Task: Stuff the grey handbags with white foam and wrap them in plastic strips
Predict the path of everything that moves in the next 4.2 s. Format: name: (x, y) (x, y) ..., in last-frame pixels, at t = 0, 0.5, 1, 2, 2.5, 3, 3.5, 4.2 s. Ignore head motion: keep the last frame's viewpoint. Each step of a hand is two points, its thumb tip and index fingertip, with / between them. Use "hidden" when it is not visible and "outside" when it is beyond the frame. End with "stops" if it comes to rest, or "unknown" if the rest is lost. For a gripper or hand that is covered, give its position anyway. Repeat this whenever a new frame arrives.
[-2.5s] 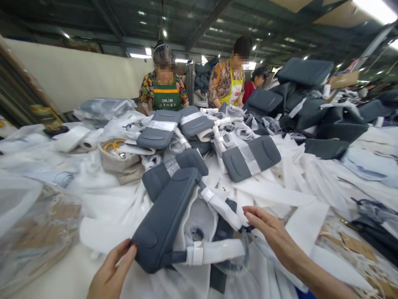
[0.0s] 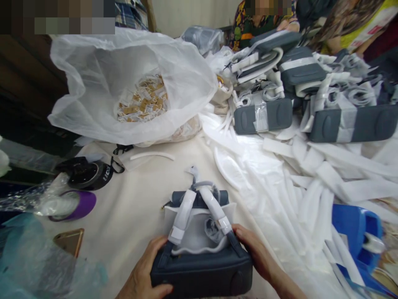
grey handbag with foam-wrapped handles: (201, 253) (204, 251) (206, 251) (210, 256) stops
left hand: (160, 284)/(165, 242) (160, 283)/(166, 243) (164, 278)/(171, 243) (185, 263)/(187, 248) (185, 266)/(197, 237) (188, 259)/(198, 240) (189, 244)/(187, 234) (196, 214)/(194, 208)
right hand: (236, 233)/(226, 235) (232, 239)/(232, 236) (244, 242)/(244, 242) (238, 268)/(240, 261) (240, 276)/(232, 258) (234, 257)/(231, 247) (230, 245)/(233, 240) (227, 239)/(234, 240)

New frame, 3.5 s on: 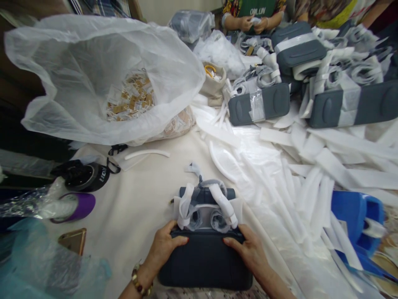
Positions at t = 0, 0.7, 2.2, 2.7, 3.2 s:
grey handbag with foam-wrapped handles: (205, 246) (205, 247) (205, 241) (208, 225) (208, 224)
left hand: (186, 239)/(185, 229) (190, 210)/(190, 204) (221, 208)/(221, 196) (213, 188)/(216, 188) (215, 189)/(215, 189)
right hand: (226, 237)/(230, 233) (224, 232)/(231, 233) (223, 231)/(230, 227) (222, 230)/(230, 226) (223, 231)/(232, 223)

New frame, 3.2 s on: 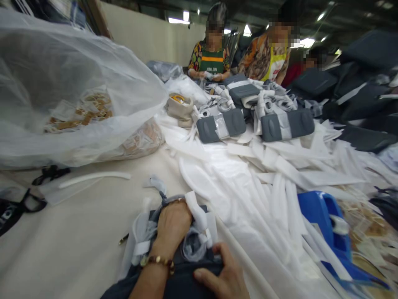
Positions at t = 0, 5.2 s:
left hand: (184, 210)/(186, 212) (190, 261)/(198, 259)
right hand: (196, 273)/(208, 257) (168, 178)/(174, 176)

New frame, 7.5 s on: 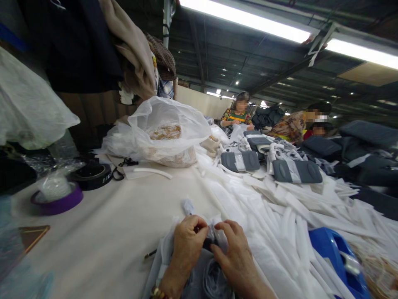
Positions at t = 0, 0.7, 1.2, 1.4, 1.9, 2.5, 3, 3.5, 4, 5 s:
grey handbag with foam-wrapped handles: (200, 272) (198, 276) (198, 276) (198, 276) (198, 276) (198, 276) (198, 276) outside outside outside
translucent plastic strip: (211, 226) (204, 227) (207, 229) (207, 219) (211, 205) (206, 216) (193, 258) (196, 267) outside outside
left hand: (204, 226)/(206, 230) (195, 212)/(199, 226) (206, 224)/(204, 214) (204, 221)/(201, 212) (193, 220)/(196, 206) (199, 223)/(197, 226) (192, 228)/(193, 227) (194, 236)/(199, 236) outside outside
right hand: (219, 246)/(214, 230) (209, 234)/(209, 239) (213, 242)/(209, 245) (216, 221)/(210, 232) (201, 221)/(198, 215) (202, 241)/(204, 193) (209, 290)/(196, 266) (186, 271)/(181, 276) (200, 274)/(194, 279) outside

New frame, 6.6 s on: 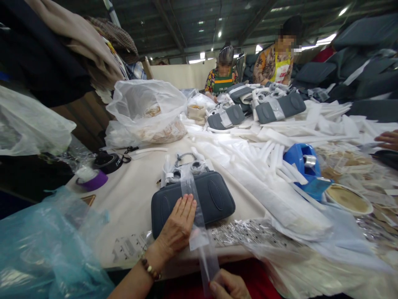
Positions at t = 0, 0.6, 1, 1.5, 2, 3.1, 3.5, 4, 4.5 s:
translucent plastic strip: (198, 224) (197, 215) (196, 213) (193, 211) (196, 215) (195, 212) (197, 212) (200, 214) (196, 218)
left hand: (189, 223)/(196, 203) (197, 222)/(199, 202) (195, 223)/(199, 202) (177, 204)/(192, 191) (193, 194)/(197, 184) (193, 192)/(197, 184) (193, 193)/(197, 189) (196, 200)/(198, 186) (196, 199)/(197, 188)

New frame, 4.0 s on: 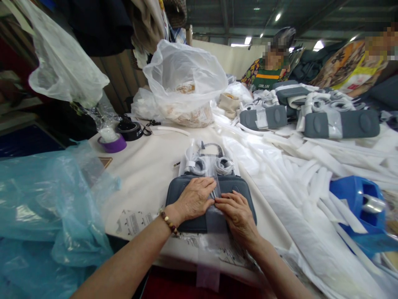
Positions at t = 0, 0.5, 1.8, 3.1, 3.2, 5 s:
translucent plastic strip: (213, 218) (210, 220) (209, 227) (210, 203) (210, 202) hidden
left hand: (212, 200)/(218, 186) (213, 199)/(217, 188) (210, 225)/(215, 189) (202, 211)/(214, 189) (200, 211)/(215, 187) unknown
right hand: (221, 207)/(212, 206) (215, 210)/(208, 212) (224, 280)/(209, 261) (211, 197)/(209, 204) (212, 197)/(209, 204) outside/(386, 229)

